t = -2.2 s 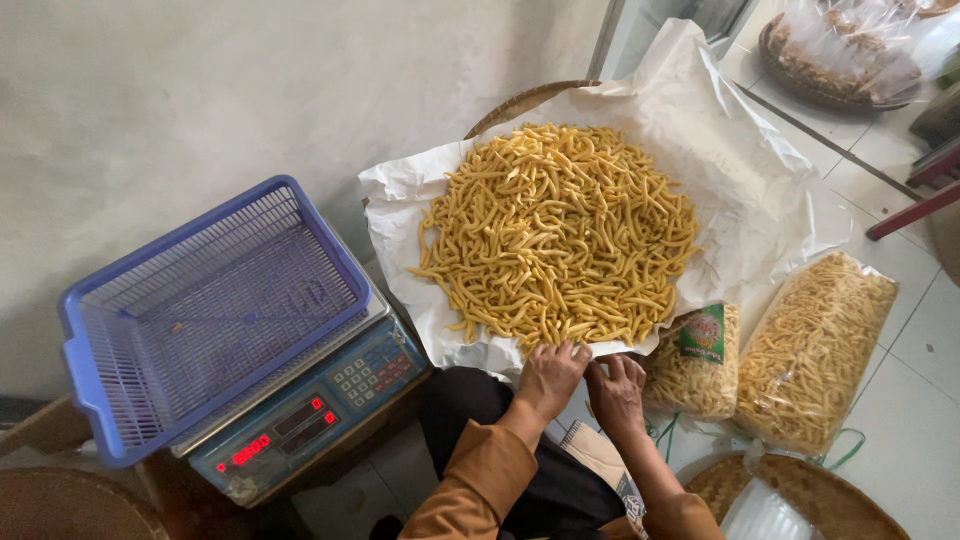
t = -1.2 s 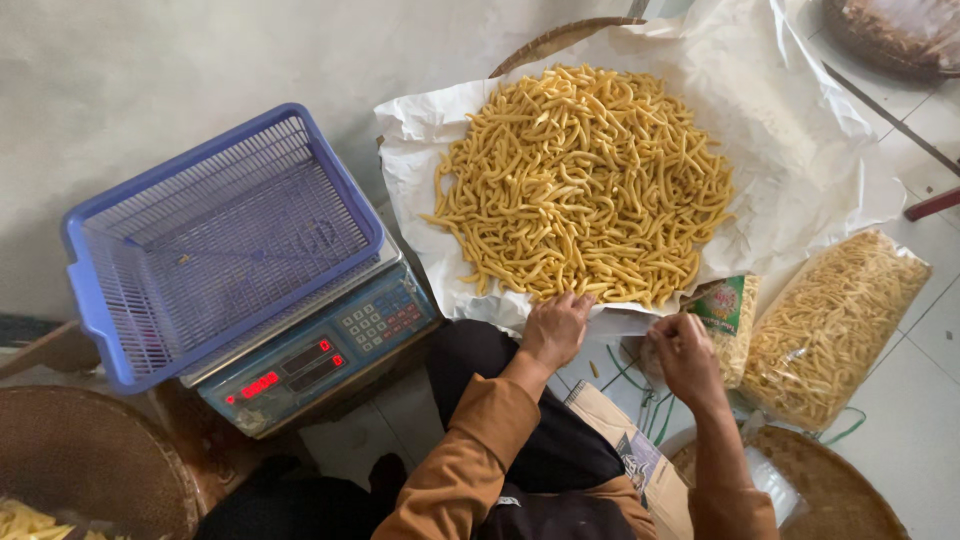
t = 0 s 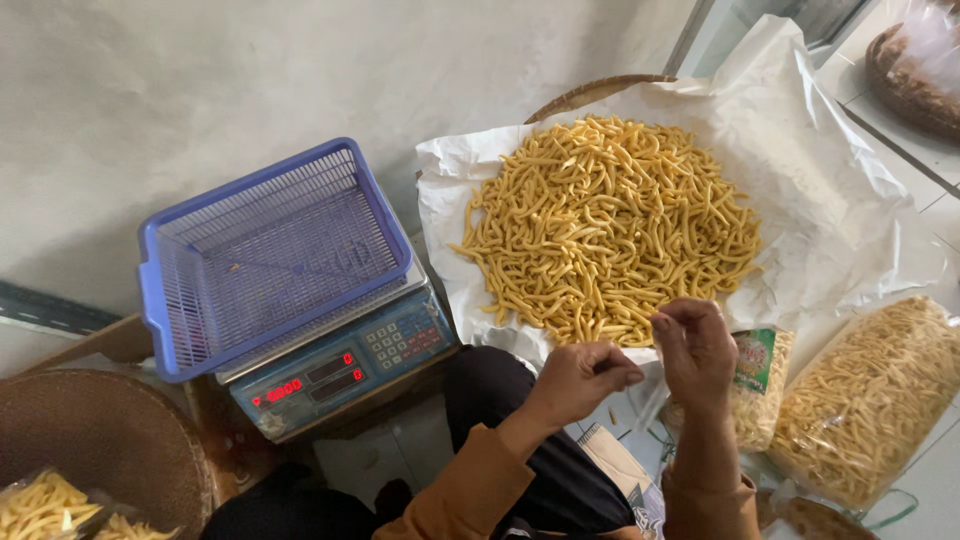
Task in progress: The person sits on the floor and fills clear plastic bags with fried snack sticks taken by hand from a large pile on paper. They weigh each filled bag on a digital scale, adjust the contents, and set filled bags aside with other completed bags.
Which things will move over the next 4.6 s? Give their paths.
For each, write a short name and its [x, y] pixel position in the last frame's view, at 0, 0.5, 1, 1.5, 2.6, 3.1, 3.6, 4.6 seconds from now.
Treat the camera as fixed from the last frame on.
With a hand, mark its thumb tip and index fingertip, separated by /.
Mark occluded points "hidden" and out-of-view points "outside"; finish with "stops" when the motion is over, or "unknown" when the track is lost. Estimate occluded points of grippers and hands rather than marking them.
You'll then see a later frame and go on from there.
clear plastic bag: [654, 393] [636, 395] [622, 408] [647, 341] [587, 293] [632, 332] [553, 323] [555, 288]
left hand: [638, 377]/[630, 376] [637, 378]/[625, 375] [612, 363]/[612, 387] [617, 389]/[623, 360] [582, 356]/[588, 324] [593, 396]/[546, 320] [515, 302]/[518, 275] [468, 255]/[513, 236]
right hand: [659, 318]/[668, 310] [646, 309]/[658, 307] [635, 315]/[646, 309] [667, 344]/[683, 337] [584, 363]/[584, 327] [601, 324]/[607, 282] [521, 343]/[513, 304] [634, 287]/[669, 265]

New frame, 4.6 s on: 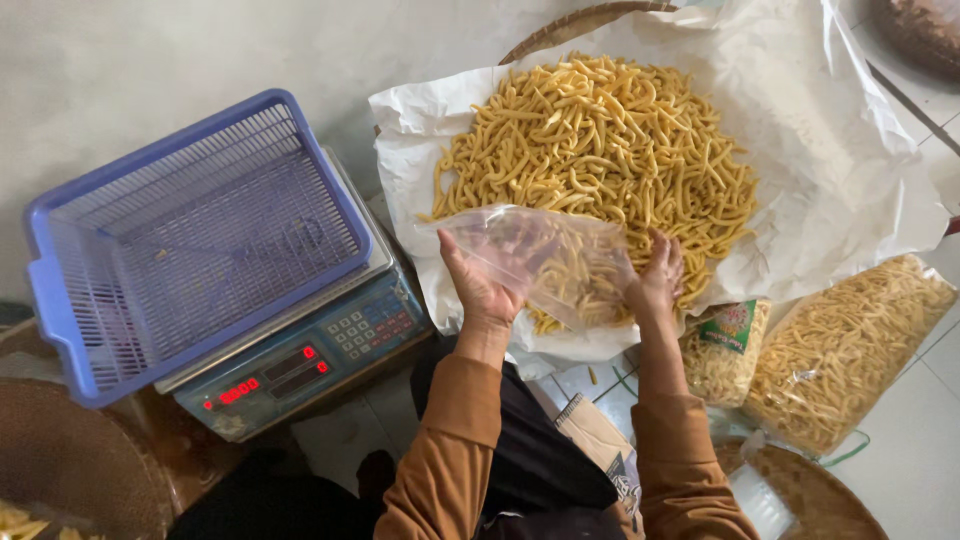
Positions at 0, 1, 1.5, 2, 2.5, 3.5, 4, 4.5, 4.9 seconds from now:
clear plastic bag: [537, 262] [515, 242] [528, 227] [548, 222] [546, 215] [535, 219] [538, 219] [550, 219] [549, 218]
handful of yellow snack sticks: hidden [656, 232] [638, 218] [720, 173] [649, 202] [502, 233] stops
handful of yellow snack sticks: hidden hidden hidden hidden hidden hidden [617, 241] [712, 190] [664, 188]
left hand: [440, 231]/[489, 204] [416, 238]/[454, 210] [430, 230]/[470, 203] [450, 224]/[477, 210] [447, 227]/[480, 205] [439, 233]/[482, 204] [442, 232]/[482, 204] [452, 228]/[489, 203] [448, 229]/[491, 200]
right hand: [618, 251]/[655, 226] [630, 224]/[658, 187] [629, 222]/[651, 200] [757, 157]/[756, 158] [703, 172]/[684, 152] [560, 277]/[600, 219] [590, 248]/[619, 212] [716, 179]/[732, 161] [660, 178]/[679, 149]

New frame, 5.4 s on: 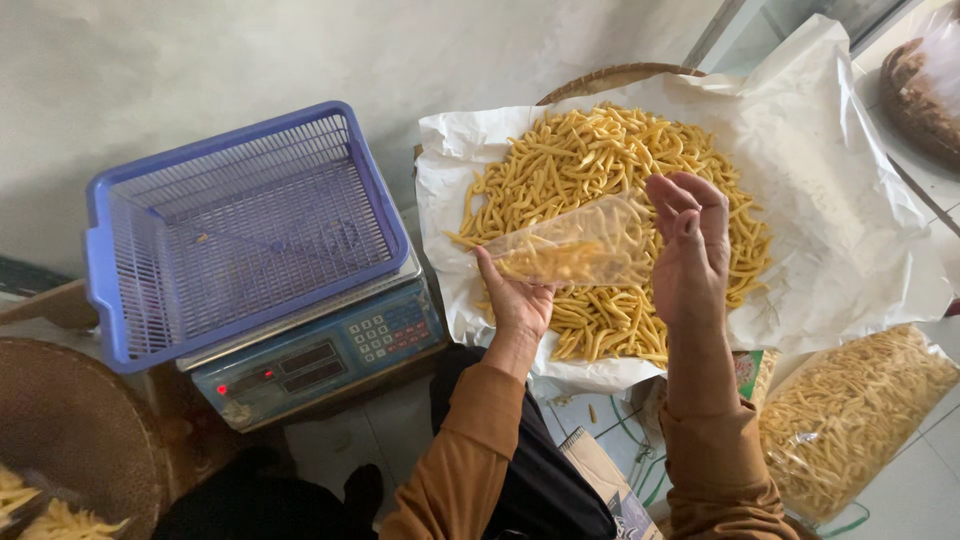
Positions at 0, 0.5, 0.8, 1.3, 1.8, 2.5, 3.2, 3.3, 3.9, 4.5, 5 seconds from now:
clear plastic bag: [570, 245] [570, 258] [601, 243] [636, 259] [638, 252] [611, 236] [589, 224] [591, 225] [609, 233] [610, 232] [592, 230]
handful of yellow snack sticks: hidden hidden hidden hidden hidden hidden [631, 282] [653, 270] [849, 158] [706, 174] [614, 220]
left hand: [473, 249]/[515, 231] [480, 247]/[546, 233] [533, 252]/[596, 266] [537, 247]/[573, 242] [549, 253]/[587, 249] [514, 250]/[547, 240] [500, 249]/[525, 237] [501, 248]/[524, 236] [508, 247]/[530, 236] stops
right hand: [687, 215]/[682, 180] [600, 283]/[629, 215] [614, 195]/[627, 151] [689, 190]/[681, 181] [675, 181]/[675, 173] [586, 308]/[637, 278] [609, 286]/[636, 263] [630, 266]/[657, 249] [929, 142]/[899, 121] [738, 139]/[747, 110] [674, 189]/[666, 172]

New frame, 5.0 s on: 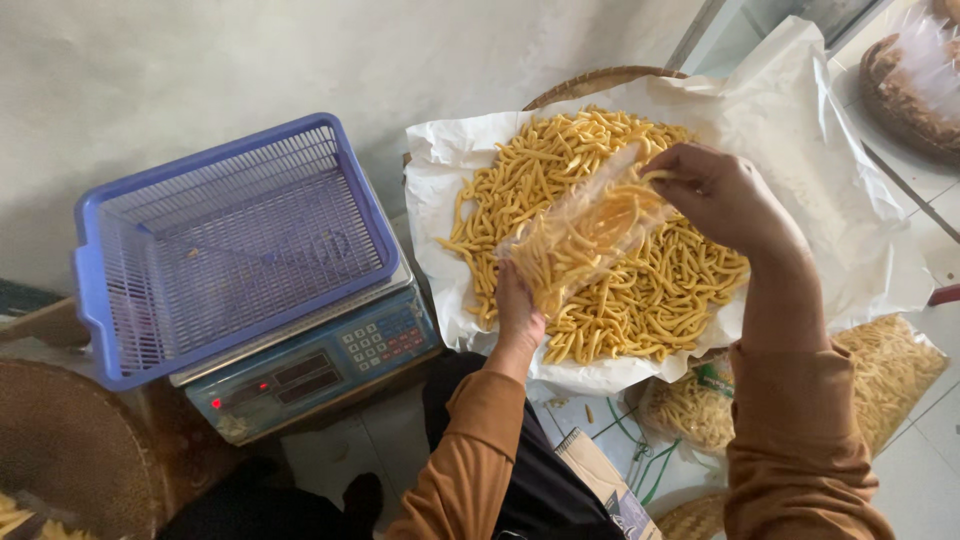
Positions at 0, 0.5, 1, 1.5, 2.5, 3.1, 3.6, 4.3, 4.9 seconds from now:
clear plastic bag: [582, 233] [596, 240] [607, 235] [606, 238] [619, 251] [616, 251] [615, 248] [592, 208] [591, 212]
left hand: [500, 254]/[524, 239] [510, 252]/[542, 235] [514, 252]/[544, 236] [514, 251]/[538, 236] [526, 249]/[544, 236] [539, 248]/[557, 237] [574, 266]/[564, 235] [538, 255]/[538, 230] [540, 257]/[526, 233]
right hand: [660, 190]/[652, 173] [654, 209]/[644, 193] [659, 215]/[648, 180] [692, 210]/[692, 193] [696, 244]/[680, 200] [662, 239]/[636, 210] [632, 225]/[634, 197] [585, 288]/[634, 243] [593, 276]/[602, 250]

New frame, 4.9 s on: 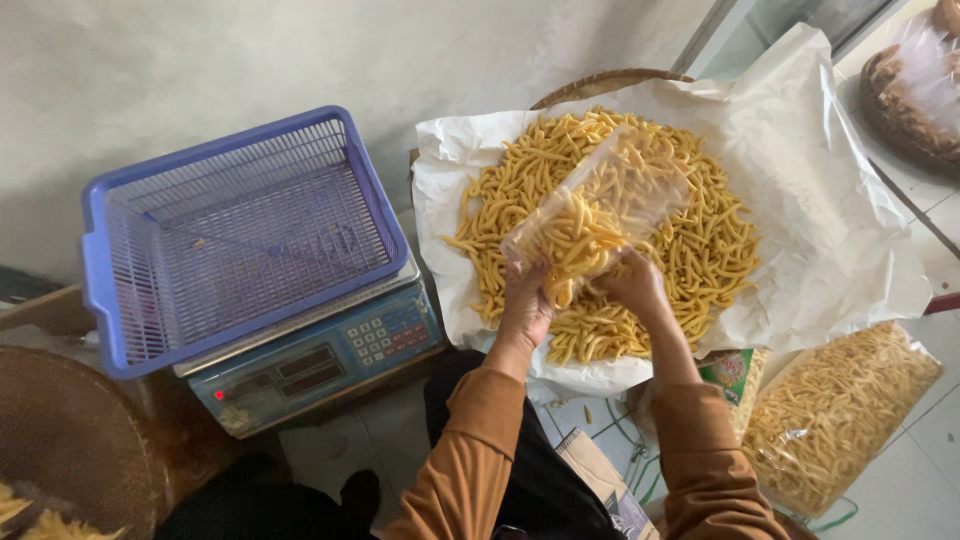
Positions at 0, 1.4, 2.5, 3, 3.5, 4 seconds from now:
clear plastic bag: [595, 213] [601, 232] [622, 240] [589, 210] [594, 214] [613, 224]
handful of yellow snack sticks: [622, 262] [642, 221] hidden hidden hidden hidden
handful of yellow snack sticks: hidden hidden hidden hidden [615, 271] [765, 183]
left hand: [544, 256]/[530, 232] [573, 264]/[547, 234] [555, 254]/[563, 235] [517, 249]/[537, 235] [524, 246]/[535, 232] [535, 245]/[542, 232]
right hand: [595, 277]/[605, 251] [675, 222]/[665, 197] [699, 185]/[682, 170] [599, 272]/[650, 236] [589, 289]/[606, 247] [732, 190]/[753, 174]

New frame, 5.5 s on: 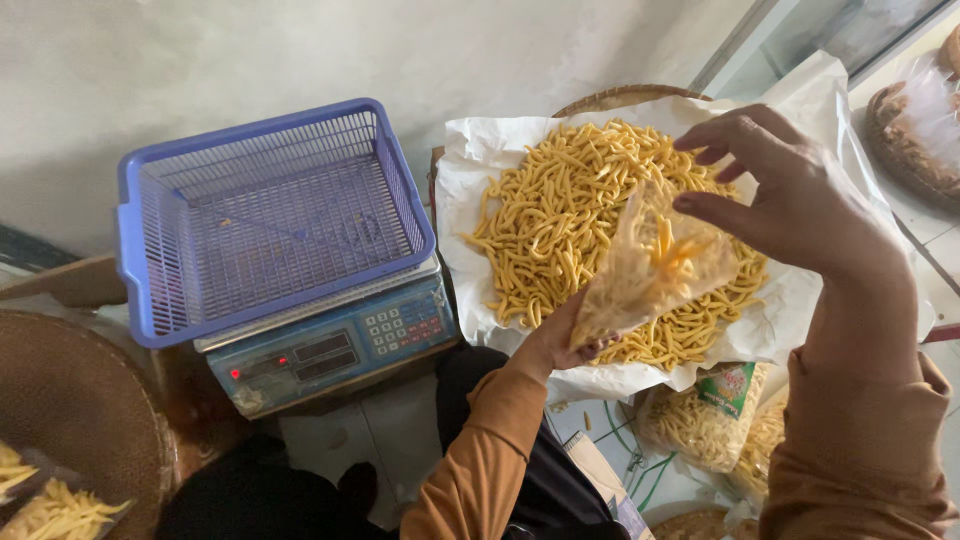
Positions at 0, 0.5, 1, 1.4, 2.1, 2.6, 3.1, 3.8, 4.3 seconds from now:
clear plastic bag: [651, 267] [653, 246] [321, 219] [343, 253] [348, 248] [348, 248] [351, 202] outside outside
left hand: [595, 271]/[631, 304] [524, 275]/[594, 297] [192, 400]/[254, 359] [189, 404]/[217, 380] [161, 441]/[184, 425] [305, 358]/[272, 335] [330, 221]/[332, 213] outside outside
right hand: [682, 201]/[680, 161] [672, 141]/[684, 138] [358, 143]/[372, 152] [368, 222]/[380, 214] [638, 296]/[656, 293] [547, 308]/[552, 309] [485, 330]/[487, 324] [494, 306]/[499, 306] [491, 311]/[495, 309]

